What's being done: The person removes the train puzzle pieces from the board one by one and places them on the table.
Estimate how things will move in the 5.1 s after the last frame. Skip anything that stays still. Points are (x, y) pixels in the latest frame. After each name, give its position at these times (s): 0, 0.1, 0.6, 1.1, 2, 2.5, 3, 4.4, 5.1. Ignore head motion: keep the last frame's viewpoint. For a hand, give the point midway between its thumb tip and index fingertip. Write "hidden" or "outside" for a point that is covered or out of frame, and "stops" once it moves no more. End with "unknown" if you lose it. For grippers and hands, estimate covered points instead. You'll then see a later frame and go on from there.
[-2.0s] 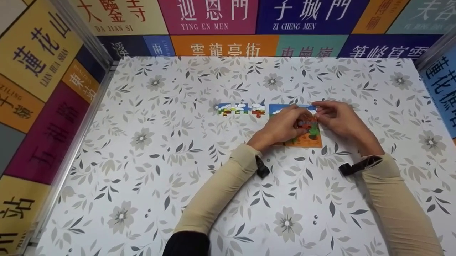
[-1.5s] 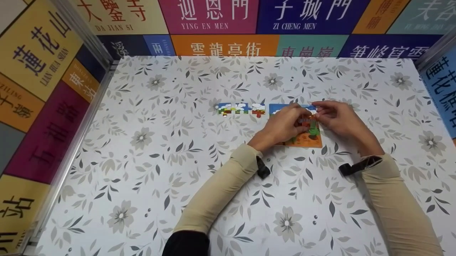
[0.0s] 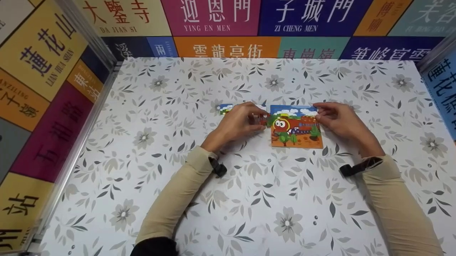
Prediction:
left hand: (271, 119) (268, 119) (262, 119) (262, 121) (283, 122) (299, 127) (300, 123) (299, 119) (299, 117)

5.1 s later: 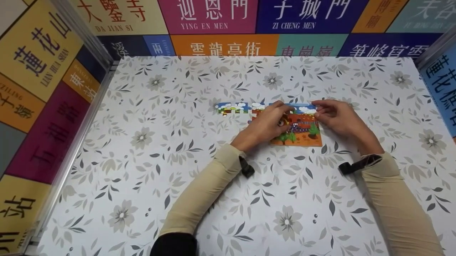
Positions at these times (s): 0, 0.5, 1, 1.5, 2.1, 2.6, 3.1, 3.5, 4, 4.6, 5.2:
red puzzle piece with train body and wheels: (294, 122) (294, 120) (288, 115) (273, 109) (250, 109) (244, 116) (241, 121) stops
left hand: (297, 115) (298, 113) (291, 110) (274, 104) (252, 105) (245, 110) (243, 118) (243, 121) (243, 120) (257, 111) (279, 117)

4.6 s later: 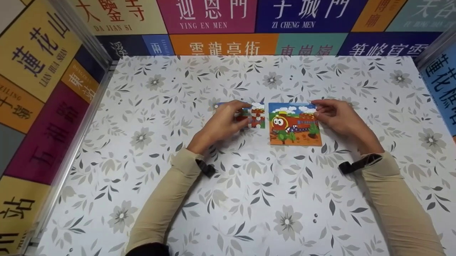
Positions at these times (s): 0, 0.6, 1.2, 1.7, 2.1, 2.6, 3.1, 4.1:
puzzle piece with train face: (279, 124) (279, 124) (279, 124) (279, 124) (279, 124) (280, 123) (280, 121) (276, 114)
left hand: (256, 111) (279, 116) (287, 121) (286, 120) (287, 121) (287, 120) (288, 120) (282, 111)

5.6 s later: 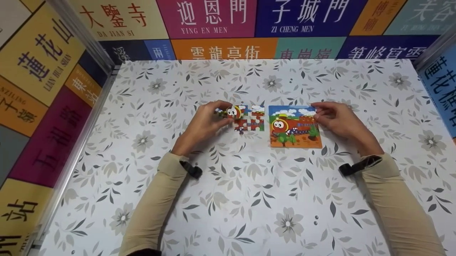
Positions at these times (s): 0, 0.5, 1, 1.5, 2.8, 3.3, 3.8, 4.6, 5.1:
puzzle piece with train face: (233, 113) (227, 117) (224, 121) (222, 125) hidden (223, 125) stops
left hand: (237, 110) (232, 115) (229, 120) (227, 124) (241, 117) (281, 130) (313, 137) (317, 136) (318, 132)

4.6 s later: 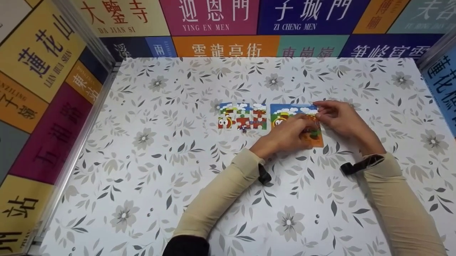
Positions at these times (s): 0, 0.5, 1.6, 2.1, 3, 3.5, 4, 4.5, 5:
orange corner puzzle piece with cactus: (315, 139) (315, 139) (315, 138) (314, 137) (315, 136) (304, 129) (280, 124) (264, 131) (262, 136)
left hand: (318, 135) (320, 131) (318, 128) (318, 128) (318, 131) (307, 121) (282, 119) (269, 127) (266, 135)

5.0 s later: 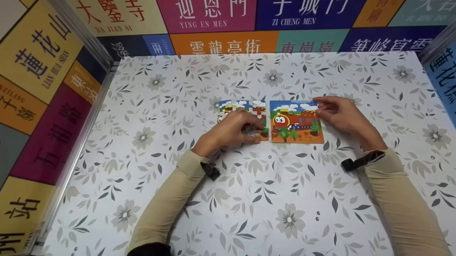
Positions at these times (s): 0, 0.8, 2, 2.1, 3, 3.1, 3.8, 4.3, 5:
left hand: (266, 132) (262, 134) (281, 129) (285, 129) (300, 132) (301, 132) (302, 128) stops

